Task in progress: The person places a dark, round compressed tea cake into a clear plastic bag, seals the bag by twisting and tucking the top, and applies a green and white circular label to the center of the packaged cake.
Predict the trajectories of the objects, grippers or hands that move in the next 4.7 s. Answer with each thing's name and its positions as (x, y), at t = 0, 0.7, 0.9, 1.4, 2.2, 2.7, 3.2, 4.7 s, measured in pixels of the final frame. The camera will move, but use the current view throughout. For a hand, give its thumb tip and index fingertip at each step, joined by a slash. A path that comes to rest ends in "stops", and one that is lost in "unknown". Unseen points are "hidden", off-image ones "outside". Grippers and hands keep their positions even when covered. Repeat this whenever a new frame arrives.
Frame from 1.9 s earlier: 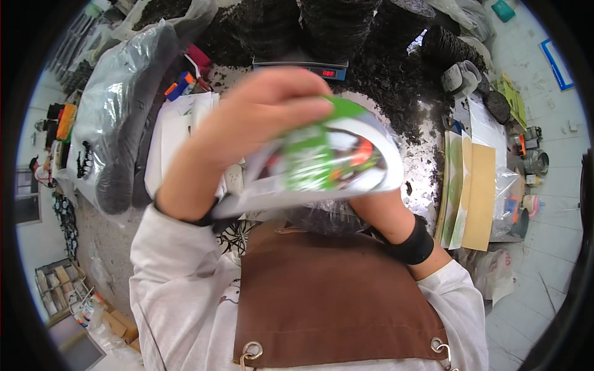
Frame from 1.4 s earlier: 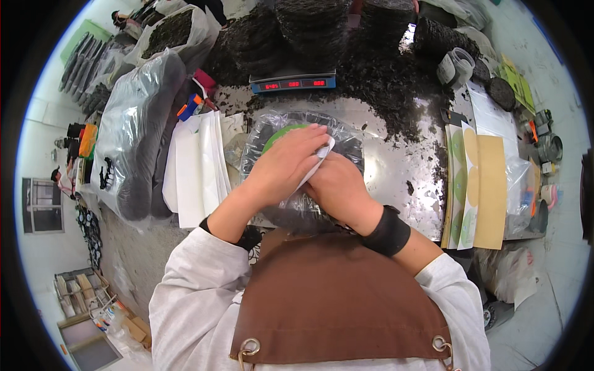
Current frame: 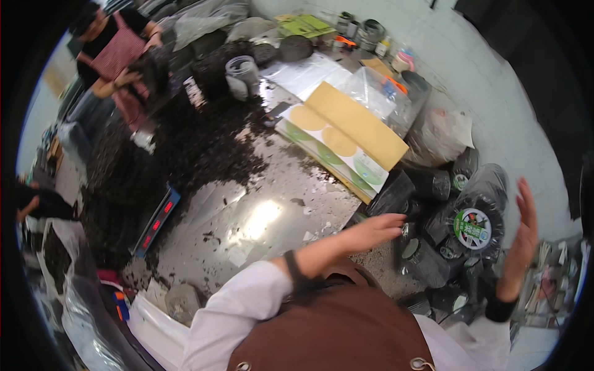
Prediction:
empty clear plastic bag: (381, 95) (383, 99) (358, 84) (216, 346) outside outside outside (302, 358)
left hand: (396, 230)/(399, 216) (298, 217)/(300, 221) (300, 160)/(277, 162) outside outside outside outside outside
right hand: (522, 215)/(521, 178) (363, 94)/(366, 98) (345, 86)/(345, 89) (322, 193)/(287, 172) outside (251, 362)/(204, 358) outside (288, 338)/(283, 326)

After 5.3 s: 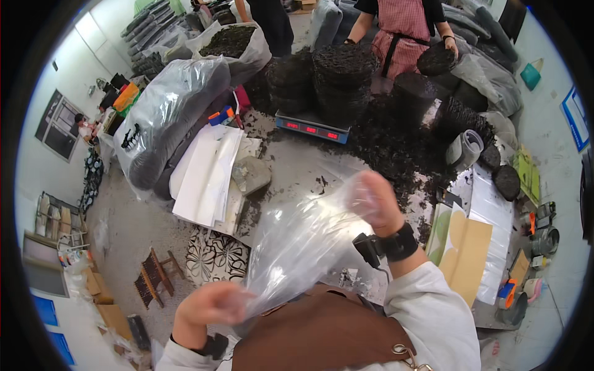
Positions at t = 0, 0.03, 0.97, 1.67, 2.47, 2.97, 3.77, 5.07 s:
empty clear plastic bag: (297, 243) (283, 253) hidden (236, 191) stops
stack of dark round cakes: (291, 83) (291, 83) (291, 83) (300, 83) (298, 83) (305, 149) (312, 218) (312, 217)
taller stack of dark round cakes: (342, 82) (342, 82) (342, 82) (383, 101) (384, 116) (399, 210) (391, 251) (391, 251)
right hand: (345, 212)/(342, 221) (340, 208)/(338, 215) (381, 137)/(378, 138) (407, 120)/(408, 125) (409, 128)/(411, 131) (429, 206)/(434, 204) (436, 220)/(434, 207) (339, 209)/(343, 189)

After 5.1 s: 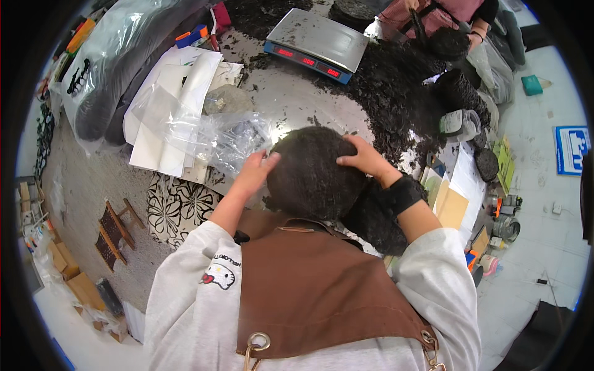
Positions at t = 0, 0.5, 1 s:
left hand: (272, 155)/(267, 156) (297, 163)/(282, 154) (296, 166)/(288, 158)
right hand: (337, 162)/(342, 139) (335, 150)/(338, 145) (334, 155)/(335, 150)

